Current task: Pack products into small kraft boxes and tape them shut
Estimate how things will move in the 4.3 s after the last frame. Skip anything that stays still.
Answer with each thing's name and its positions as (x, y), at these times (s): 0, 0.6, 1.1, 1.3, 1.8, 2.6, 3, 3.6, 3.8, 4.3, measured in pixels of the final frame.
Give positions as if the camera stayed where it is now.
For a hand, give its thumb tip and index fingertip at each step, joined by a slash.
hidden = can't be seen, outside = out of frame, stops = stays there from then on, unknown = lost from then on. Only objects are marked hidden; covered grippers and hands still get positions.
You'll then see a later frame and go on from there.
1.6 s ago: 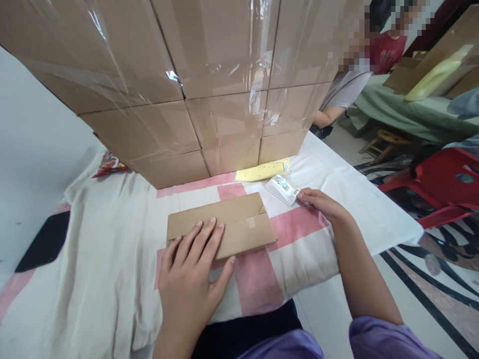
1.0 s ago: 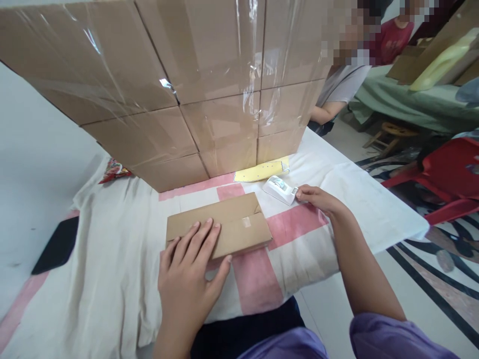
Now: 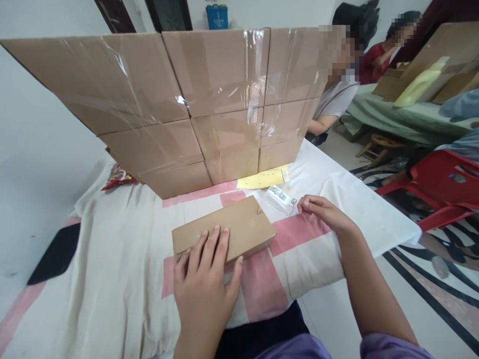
small kraft box: (223, 232) (217, 241) (220, 253) (220, 253) (220, 253) (219, 241) (225, 239) stops
piece of clear tape: (299, 204) (263, 259) outside outside (201, 333) (217, 238) (223, 237) (223, 232) (223, 234) (220, 225)
left hand: (233, 257)/(230, 229) (220, 248)/(219, 231) outside/(241, 344) outside (197, 332)/(202, 353) (218, 242)/(211, 246) (223, 242)/(215, 241) (224, 235)/(211, 230) (224, 230)/(211, 224) (221, 224)/(217, 227)
right hand: (302, 202)/(306, 212) (269, 276)/(278, 274) outside outside (264, 267)/(256, 249) (243, 223)/(234, 225) (243, 224)/(235, 224) (243, 227)/(237, 225) stops

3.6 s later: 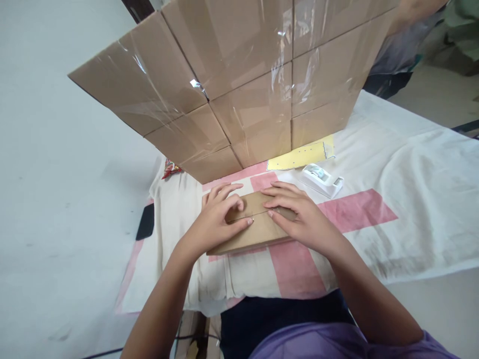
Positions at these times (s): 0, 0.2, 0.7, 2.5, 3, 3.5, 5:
small kraft box: (253, 221) (254, 221) (253, 221) hidden (242, 213) (222, 223) (242, 209)
small blue and white item: hidden hidden hidden (193, 171) (167, 175) (234, 260) (285, 209)
left hand: (251, 219)/(239, 214) (251, 214)/(238, 208) (248, 208)/(244, 211) (191, 172)/(191, 172) (159, 173)/(160, 171) (224, 260)/(229, 243) (227, 200)/(223, 190)

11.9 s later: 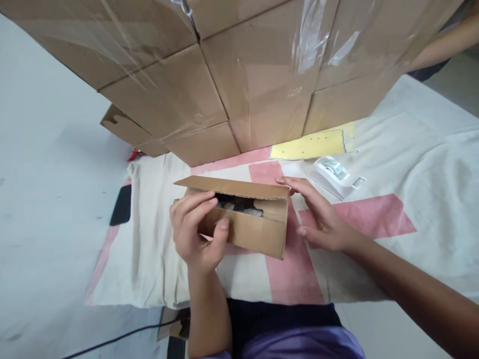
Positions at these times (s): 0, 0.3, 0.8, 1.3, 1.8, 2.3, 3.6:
piece of clear tape: (232, 208) (234, 209) (232, 215) (235, 210) (237, 206) stops
left hand: (224, 214)/(218, 200) (227, 213)/(221, 203) (224, 213)/(226, 215) (223, 209)/(229, 208) (225, 209)/(235, 208) (230, 206)/(239, 205) (239, 232)/(240, 212)
right hand: (293, 232)/(282, 184) (275, 249)/(257, 213) (274, 242)/(257, 225) (275, 242)/(258, 225) (276, 244)/(257, 225) stops

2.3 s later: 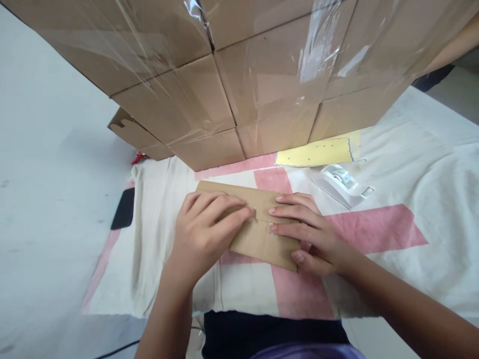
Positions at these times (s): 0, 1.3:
left hand: (239, 215)/(249, 214) (247, 242)/(249, 221)

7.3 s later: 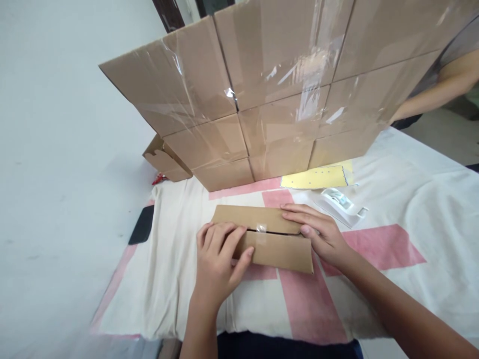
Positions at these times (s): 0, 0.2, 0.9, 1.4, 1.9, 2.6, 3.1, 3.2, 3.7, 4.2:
left hand: (245, 244)/(246, 229) (244, 244)/(250, 232) (244, 246)/(262, 233) (245, 247)/(263, 236) (261, 225)/(267, 226) (262, 226)/(268, 225) (261, 229)/(268, 224) (261, 229)/(268, 223) (262, 228)/(263, 226) (261, 242)/(265, 229)
right hand: (300, 226)/(281, 216) (302, 227)/(281, 215) (302, 230)/(279, 217) (301, 230)/(280, 217) (300, 230)/(280, 217) (300, 230)/(281, 216) (301, 232)/(282, 218) (300, 239)/(283, 218) (295, 237)/(282, 218) (295, 237)/(281, 220)

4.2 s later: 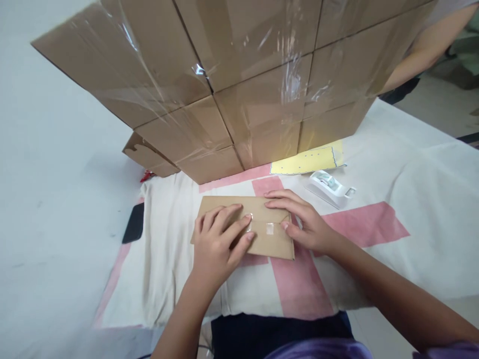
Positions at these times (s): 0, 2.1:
small kraft box: (245, 226) (414, 105)
left hand: (247, 231)/(250, 218) (170, 250)/(168, 240)
right hand: (279, 223)/(264, 208) (286, 157)/(288, 156)

